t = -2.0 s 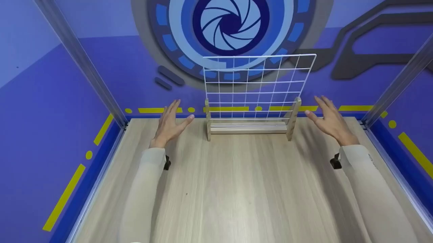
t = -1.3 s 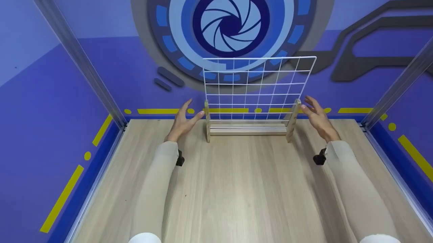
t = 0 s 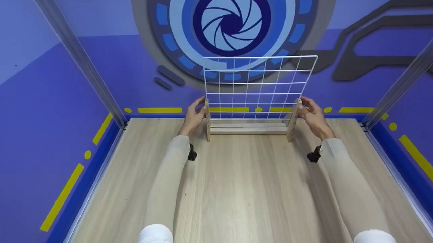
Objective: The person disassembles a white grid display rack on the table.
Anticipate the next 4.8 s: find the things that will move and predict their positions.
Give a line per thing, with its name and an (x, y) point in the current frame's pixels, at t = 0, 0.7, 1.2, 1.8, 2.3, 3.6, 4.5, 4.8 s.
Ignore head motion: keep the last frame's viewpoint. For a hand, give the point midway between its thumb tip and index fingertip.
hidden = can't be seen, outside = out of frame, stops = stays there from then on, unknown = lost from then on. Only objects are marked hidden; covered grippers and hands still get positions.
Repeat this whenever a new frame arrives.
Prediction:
white wire grid panel: (255, 96) (257, 96) (261, 99) (268, 102) (274, 105) (290, 112) (294, 113) (295, 112)
wooden rack stand: (249, 130) (251, 131) (253, 133) (258, 136) (263, 138) (274, 144) stops
left hand: (208, 104) (210, 105) (213, 105) (219, 105) (224, 104) (239, 102) (243, 100) (245, 101)
right hand: (302, 104) (303, 106) (307, 110) (315, 116) (323, 123) (338, 139) (344, 145) (343, 145)

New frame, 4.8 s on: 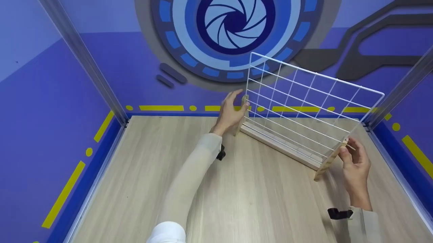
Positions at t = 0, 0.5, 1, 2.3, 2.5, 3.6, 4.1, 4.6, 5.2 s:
left hand: (248, 99) (256, 104) (268, 110) (300, 120) (301, 120) (309, 122) (310, 120) stops

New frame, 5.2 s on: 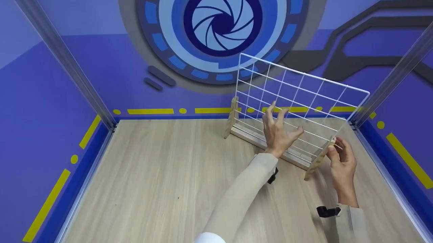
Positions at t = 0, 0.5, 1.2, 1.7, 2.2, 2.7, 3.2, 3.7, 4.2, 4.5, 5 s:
white wire grid panel: (286, 113) (287, 110) (289, 105) (290, 100) (292, 96) (294, 93) (295, 90) (297, 86) (302, 77) (304, 74) (306, 70)
left hand: (297, 119) (299, 116) (301, 113) (303, 108) (304, 105) (305, 103) (306, 100) (308, 96) (313, 88) (314, 86) (316, 83)

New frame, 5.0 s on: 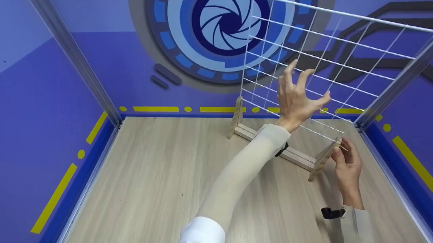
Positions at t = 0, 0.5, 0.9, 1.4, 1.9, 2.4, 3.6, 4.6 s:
white wire grid panel: (313, 70) (315, 68) (308, 66) (292, 65) (268, 63) (251, 66) (201, 86) (178, 107)
left hand: (322, 84) (325, 83) (318, 81) (301, 78) (279, 76) (264, 78) (218, 91) (194, 106)

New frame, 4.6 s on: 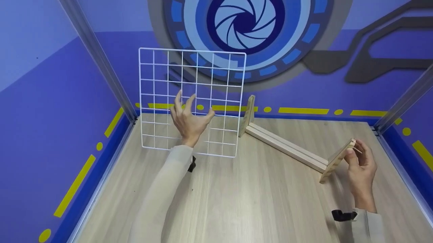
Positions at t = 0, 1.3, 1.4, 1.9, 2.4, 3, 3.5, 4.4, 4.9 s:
white wire grid panel: (191, 105) (182, 129) (182, 130) (184, 134) (184, 136) (185, 140) (185, 143) stops
left hand: (206, 104) (197, 124) (198, 125) (200, 130) (200, 133) (201, 137) (201, 140) stops

